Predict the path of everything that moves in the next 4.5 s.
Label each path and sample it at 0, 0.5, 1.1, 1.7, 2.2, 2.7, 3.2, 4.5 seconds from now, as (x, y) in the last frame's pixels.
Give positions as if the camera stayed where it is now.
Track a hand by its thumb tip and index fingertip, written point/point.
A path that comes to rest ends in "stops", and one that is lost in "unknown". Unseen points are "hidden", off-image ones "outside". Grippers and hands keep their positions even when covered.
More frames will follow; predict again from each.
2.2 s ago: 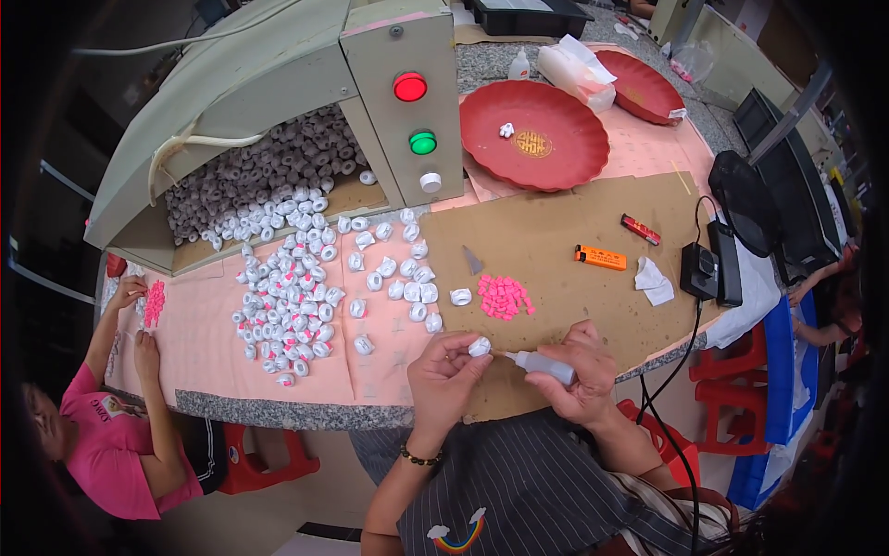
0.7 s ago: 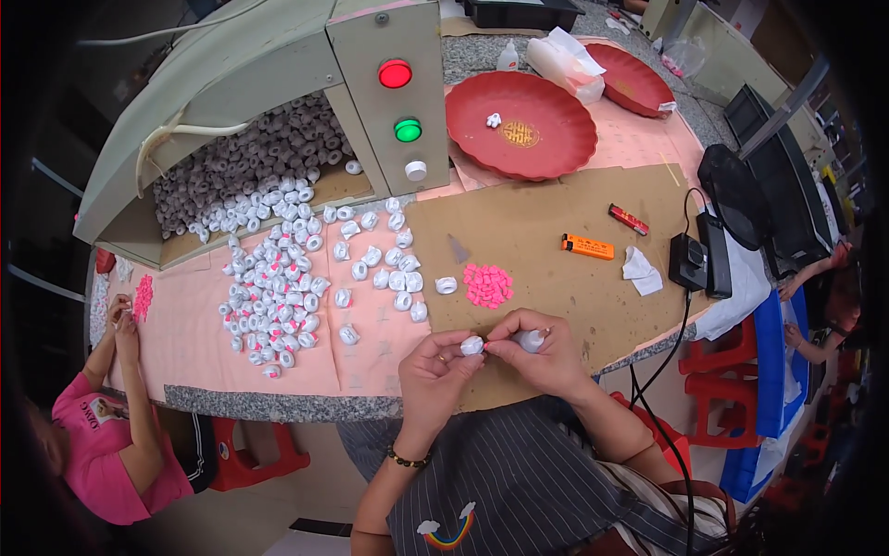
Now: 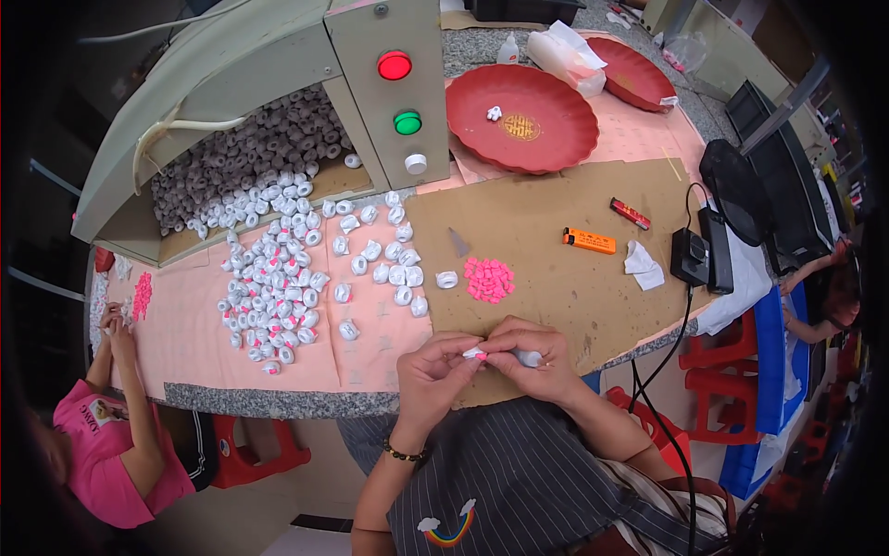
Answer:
small clear glue bottle: (528, 357) (525, 362) (528, 360) (520, 324) (533, 327) (541, 355) stops
white plastic toy part: (474, 354) (474, 356) (463, 359) (344, 322) stops
white plastic toy part: (418, 307) (418, 307) (418, 307) (443, 327) (465, 344) (470, 333) stops
tiny pink plastic piece: (481, 357) (481, 357) (469, 363) (352, 326) stops
left hand: (475, 360)/(476, 338) (477, 363)/(480, 340) (469, 365)/(468, 344) (409, 322)/(426, 299) (470, 348)/(466, 328) (479, 345)/(470, 319) stops
right hand: (489, 358)/(485, 351) (496, 357)/(487, 352) (498, 364)/(492, 349) (502, 340)/(496, 312) (528, 340)/(524, 318) (527, 367)/(541, 341) stops

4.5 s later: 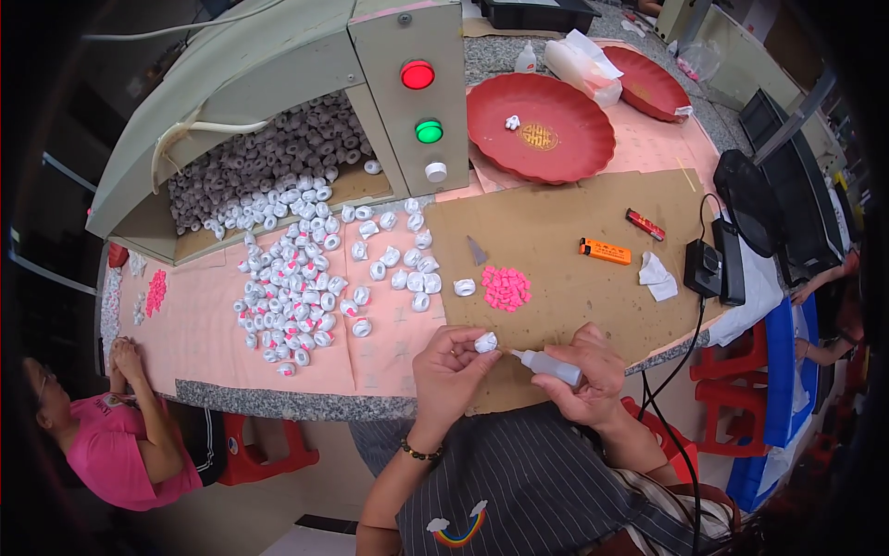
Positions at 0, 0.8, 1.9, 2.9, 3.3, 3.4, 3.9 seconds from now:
small clear glue bottle: (551, 367) (552, 312) (537, 348) (540, 364) (540, 365) (539, 367) (534, 370)
white plastic toy part: (485, 342) (468, 337) (490, 347) (489, 356) stops
left hand: (492, 351)/(483, 330) (477, 349)/(466, 326) (493, 358)/(490, 334) (491, 363)/(496, 343) stops
right hand: (537, 377)/(553, 351) (538, 309)/(547, 303) (505, 347)/(505, 343) (505, 361)/(503, 353) stops

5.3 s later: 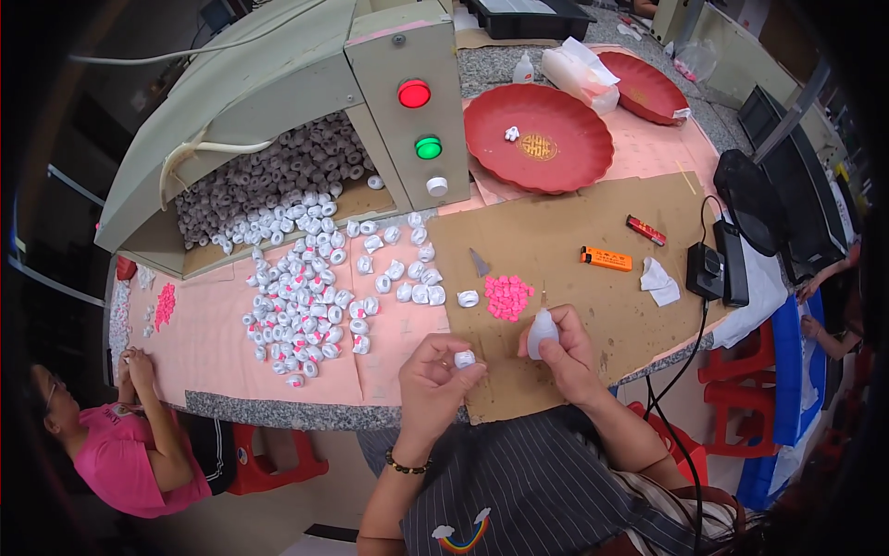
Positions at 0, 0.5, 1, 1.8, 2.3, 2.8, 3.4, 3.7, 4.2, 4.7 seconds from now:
small clear glue bottle: (542, 334) (570, 365) (550, 369) (550, 369) (551, 371) (550, 371) (592, 327) (566, 309) (546, 319) (562, 339)
white plastic toy part: (464, 359) (487, 351) stops
left hand: (475, 362)/(467, 340) (496, 359)/(485, 340) stops
right hand: (545, 340)/(539, 319) (550, 380)/(569, 348) (532, 384)/(551, 353) (530, 384)/(550, 353) (532, 386)/(552, 358) (529, 386)/(551, 354) (567, 326)/(578, 310) (550, 301)/(548, 295) (540, 308)/(544, 302) (529, 346)/(526, 342)

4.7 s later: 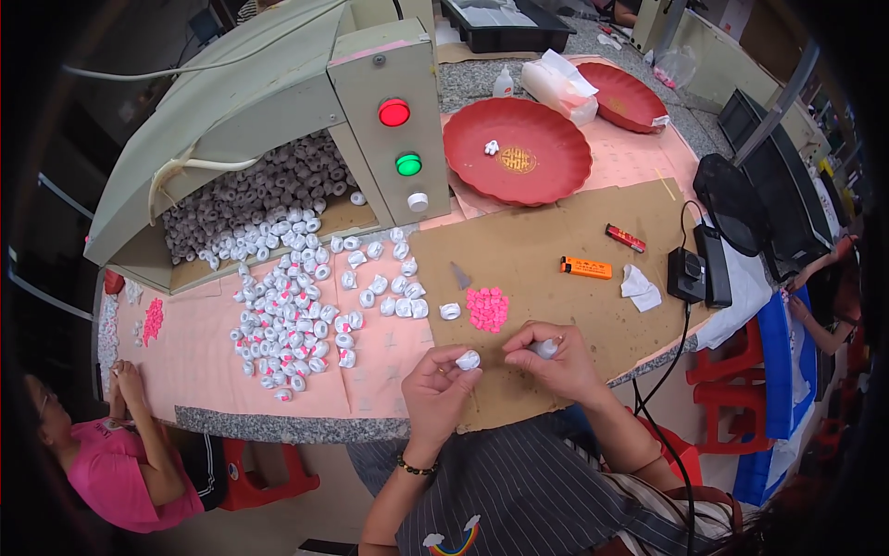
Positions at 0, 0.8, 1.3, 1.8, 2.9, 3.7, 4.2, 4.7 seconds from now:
small clear glue bottle: (545, 347) (548, 354) (546, 356) (552, 360) (543, 377) (546, 381) (560, 359) (548, 335)
white plastic toy part: (468, 360) (486, 355) (494, 357) (506, 371) (499, 370) (501, 369) (388, 364) (376, 344)
left hand: (475, 369)/(465, 349) (494, 366)/(485, 343) (495, 369)/(491, 346) (503, 378)/(505, 356) (498, 377)/(502, 356) (504, 375)/(508, 357) (408, 367)/(406, 353) (454, 331)/(459, 310)
right hand: (513, 355)/(510, 352) (510, 361)/(509, 355) (511, 364)/(514, 358) (514, 372)/(514, 362) (517, 375)/(512, 365) (517, 370)/(512, 366) (533, 355)/(527, 346) (528, 350)/(530, 327)

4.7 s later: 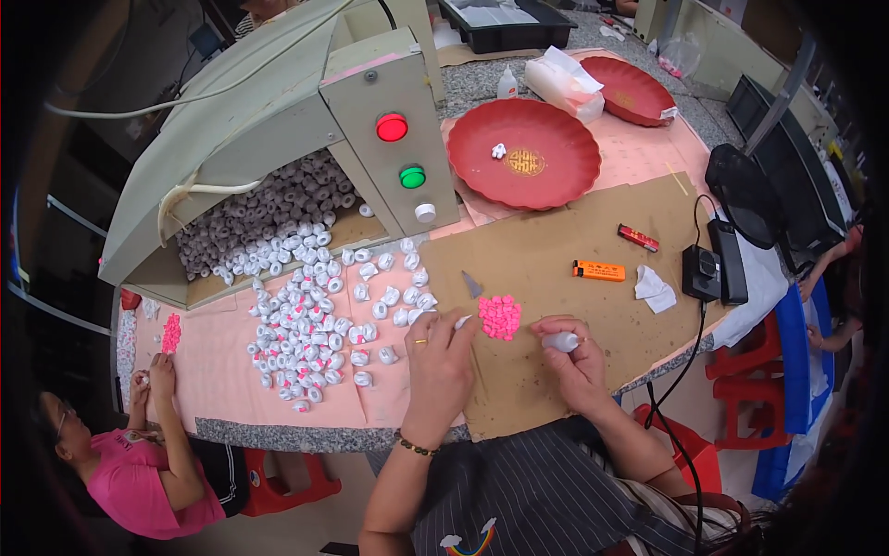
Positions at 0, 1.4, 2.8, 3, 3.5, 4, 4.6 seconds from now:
small clear glue bottle: (561, 341) (537, 384) (544, 373) (563, 345) (512, 350) (558, 332) (526, 348)
white plastic toy part: (461, 322) (476, 371) (473, 367) (472, 366) (462, 370) (468, 360) (465, 366)
left hand: (467, 339)/(471, 318) (492, 379)/(466, 353) (489, 375)/(466, 353) (486, 377)/(470, 357) (467, 379)/(452, 361) (473, 372)/(459, 351) (472, 373)/(457, 356)
right hand: (542, 356)/(543, 333) (521, 399)/(534, 368) (528, 390)/(542, 362) (545, 359)/(555, 341) (523, 341)/(509, 323) (541, 327)/(536, 319) (533, 345)/(529, 333)

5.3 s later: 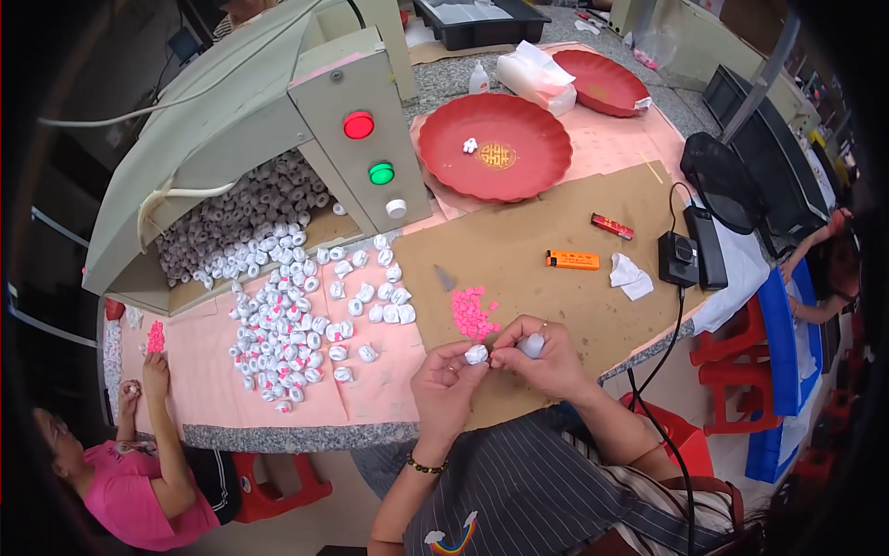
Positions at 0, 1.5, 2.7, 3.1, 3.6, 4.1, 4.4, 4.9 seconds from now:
small clear glue bottle: (531, 345) (531, 373) (503, 352) (512, 325) (521, 352) (520, 365) stops
white plastic toy part: (407, 314) (407, 314) (411, 313) (430, 331) (452, 352) stops
left hand: (481, 360)/(470, 340) (488, 371)/(487, 353) (404, 327)/(399, 316) (413, 330)/(411, 315) (462, 358)/(451, 344) stops
right hand: (498, 353)/(498, 346) (504, 367)/(494, 360) (480, 355)/(471, 340) (491, 336)/(496, 299) (509, 365)/(517, 341) (502, 381)/(517, 347) stops

